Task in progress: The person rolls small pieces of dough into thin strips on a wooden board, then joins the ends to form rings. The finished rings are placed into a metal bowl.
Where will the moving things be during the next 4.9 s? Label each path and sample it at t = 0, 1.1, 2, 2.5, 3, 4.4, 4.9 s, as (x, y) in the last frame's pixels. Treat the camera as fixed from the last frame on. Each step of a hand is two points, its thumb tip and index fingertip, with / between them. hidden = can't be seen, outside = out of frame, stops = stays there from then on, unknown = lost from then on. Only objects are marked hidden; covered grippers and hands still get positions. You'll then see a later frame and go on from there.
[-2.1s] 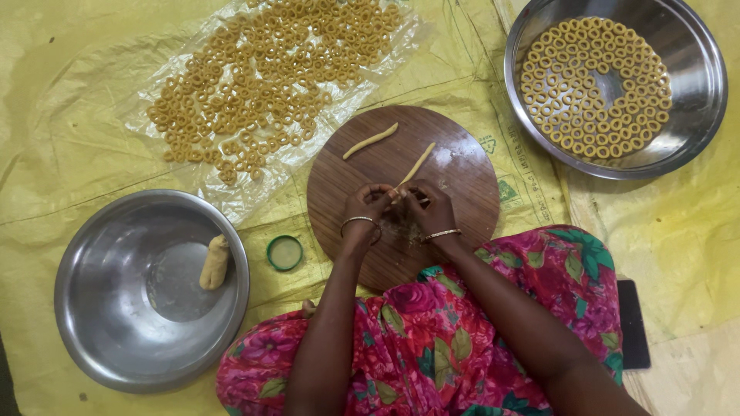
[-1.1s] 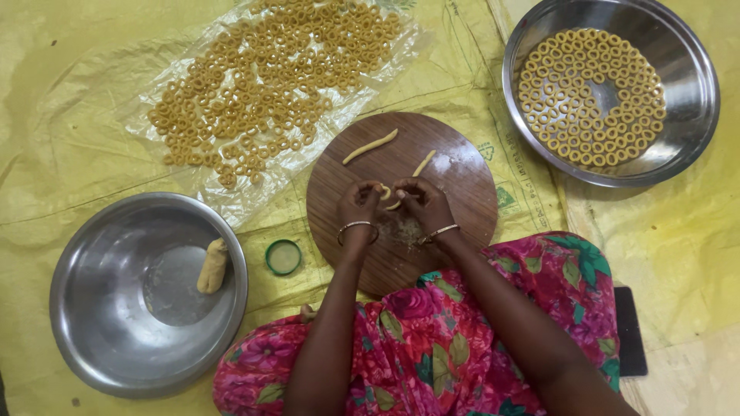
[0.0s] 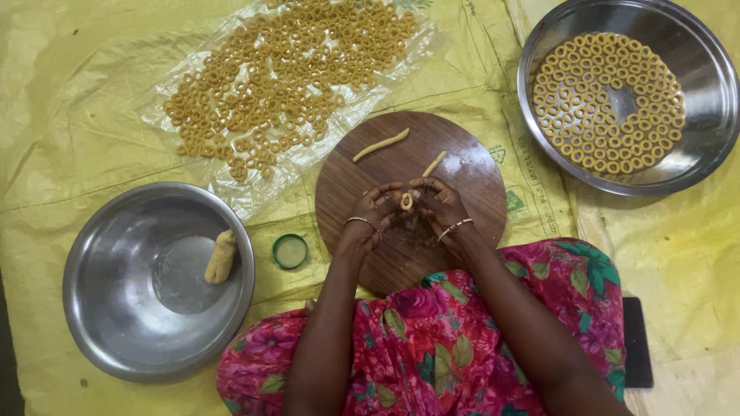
thin dough strip: (431, 168) (420, 182) (422, 180) (422, 180) (423, 181) (396, 197) (401, 186)
small dough ring: (407, 201) (349, 180) (334, 175) (328, 175) stops
small dough ring: hidden (368, 197) (368, 197) (369, 196) (338, 191) (318, 189) (306, 197)
left hand: (397, 197)/(398, 186) (349, 189)/(348, 174) (340, 186)/(326, 168) (357, 190)/(357, 180) (330, 185)/(328, 187) (317, 184)/(310, 196) (321, 183)/(309, 176)
right hand: (416, 193)/(414, 183) (428, 187)/(427, 181) (431, 187)/(426, 183) (431, 189)/(425, 184) (434, 188)/(429, 182) (422, 188)/(422, 179) (380, 210)/(377, 177)

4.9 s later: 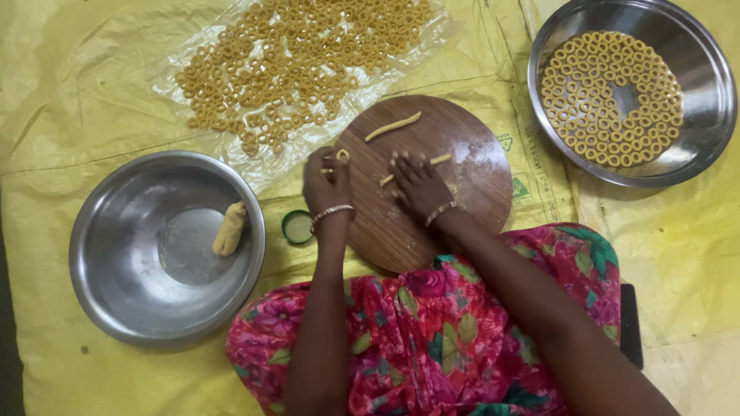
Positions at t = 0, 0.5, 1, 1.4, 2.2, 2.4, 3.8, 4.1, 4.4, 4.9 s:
left hand: (345, 158)/(332, 150) (374, 175)/(358, 160) (369, 170)/(350, 154) (368, 171)/(348, 153) (370, 169)/(352, 153) (371, 167)/(352, 150) (374, 181)/(370, 168) (374, 177)/(369, 163) stops
right hand: (394, 193)/(393, 160) (400, 209)/(395, 177) (402, 216)/(395, 187) (387, 200)/(381, 169) (405, 213)/(397, 183) (411, 193)/(396, 173) (399, 187)/(399, 152) (404, 208)/(402, 174) (401, 184)/(400, 151) (409, 185)/(409, 151)

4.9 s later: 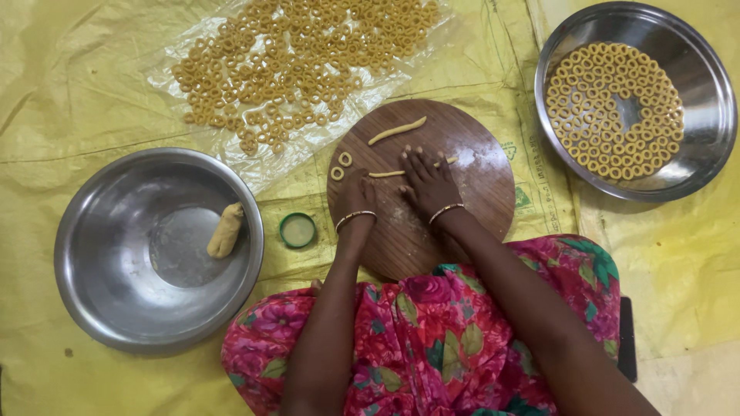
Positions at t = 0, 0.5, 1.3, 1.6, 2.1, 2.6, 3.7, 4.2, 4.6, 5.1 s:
thin dough strip: (412, 170) (411, 171) (423, 187) (413, 173) (425, 185) (427, 188) (423, 164) (423, 159) (427, 180) (425, 169)
right hand: (404, 190)/(404, 156) (407, 189)/(409, 155) (421, 220)/(422, 186) (413, 187)/(417, 154) (431, 212)/(429, 181) (432, 219)/(431, 187) (432, 183)/(439, 148) (431, 169)/(442, 136) (466, 193)/(464, 167) (442, 189)/(449, 156)

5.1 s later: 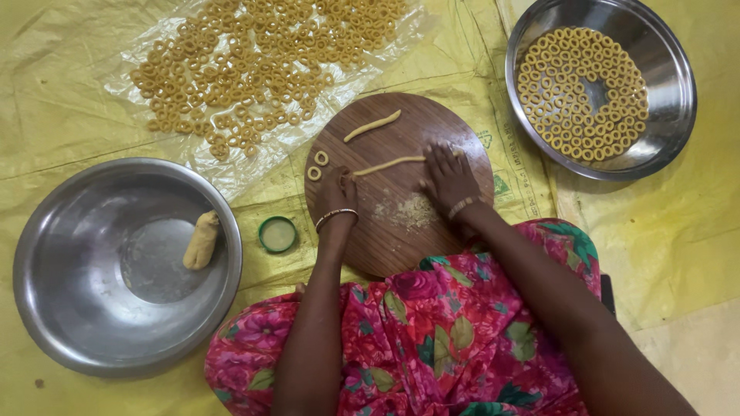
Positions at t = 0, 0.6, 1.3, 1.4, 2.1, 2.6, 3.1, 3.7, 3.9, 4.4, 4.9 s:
thin dough strip: (405, 159) (407, 156) (415, 175) (413, 171) (412, 158) (415, 177) (410, 159) (426, 161) (418, 138) (409, 137) (410, 134)
left hand: (352, 174)/(347, 168) (353, 174)/(348, 167) (353, 177)/(347, 169) (354, 177)/(348, 169) (353, 176)/(347, 169) (353, 177)/(348, 170) (352, 178)/(348, 167) (361, 186)/(361, 178) (361, 182)/(356, 174) (386, 182)/(390, 187) (385, 180)/(389, 182)
right hand: (422, 178)/(428, 145) (425, 176)/(433, 142) (433, 200)/(442, 161) (429, 188)/(440, 150) (428, 162)/(440, 126) (467, 180)/(465, 160) (436, 172)/(446, 144) (474, 144)/(474, 139) (469, 123)/(464, 112) (402, 187)/(405, 173) (398, 187)/(398, 176)

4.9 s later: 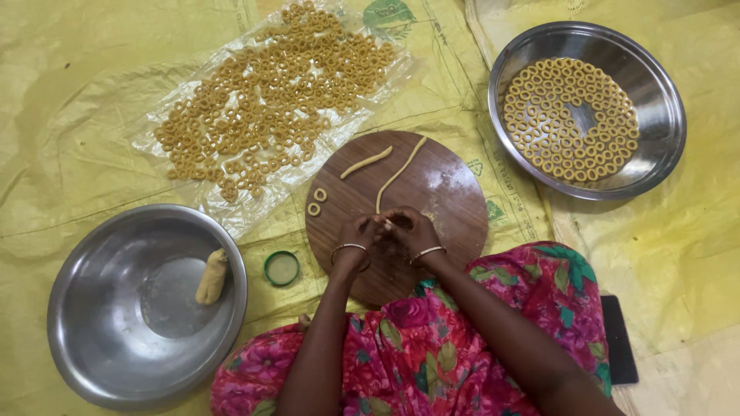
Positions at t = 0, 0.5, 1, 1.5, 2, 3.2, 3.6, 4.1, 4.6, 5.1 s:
small dough ring: hidden hidden (380, 224) (379, 224) (381, 224) (377, 217) (379, 218) (385, 217) (383, 217) (349, 207)
left hand: (377, 219)/(382, 219) (369, 214)/(370, 212) (372, 215)/(372, 211) (375, 216)/(375, 212) (378, 219)/(378, 213) (372, 210)/(372, 207) (376, 212)/(376, 210) (374, 211)/(374, 204) (374, 213)/(373, 207) (353, 206)/(347, 200)
right hand: (388, 224)/(388, 214) (382, 249)/(377, 240) (393, 217)/(390, 216) (388, 224)/(383, 215) (392, 218)/(387, 213) (387, 216)/(386, 208) (391, 214)/(387, 208) (393, 210)/(390, 203) (393, 211)/(389, 203) (388, 223)/(381, 207)

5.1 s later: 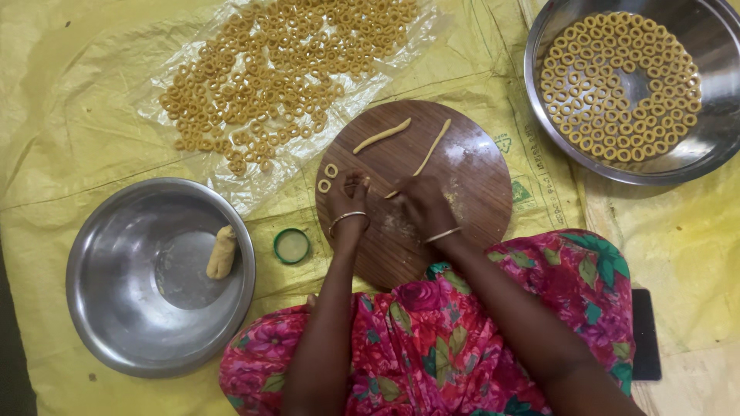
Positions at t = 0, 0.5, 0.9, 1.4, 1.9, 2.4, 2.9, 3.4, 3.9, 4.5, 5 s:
thin dough strip: (425, 161) (426, 157) (421, 160) (408, 170) (415, 172) (423, 170) (425, 170) (423, 179) (427, 165) stops
small dough ring: hidden hidden hidden (401, 200) (399, 201) (402, 203) (398, 201) (384, 190) (400, 193) stops
left hand: (369, 181)/(364, 174) (370, 190)/(368, 181) (378, 184)/(391, 189) (392, 194)/(394, 187) (394, 192)/(398, 189) (398, 196)/(400, 193) (390, 201)/(391, 191) (381, 183)/(380, 180) (397, 192)/(394, 193) (393, 191)/(394, 186) (385, 183)/(392, 181)
right hand: (406, 201)/(398, 184) (397, 209)/(390, 193) (395, 207)/(391, 196) (415, 195)/(411, 194) (408, 200)/(405, 192) (416, 193)/(411, 189) (407, 204)/(404, 194) (410, 191)/(409, 185) (402, 193)/(399, 188) (405, 191)/(402, 187) (410, 186)/(403, 182)

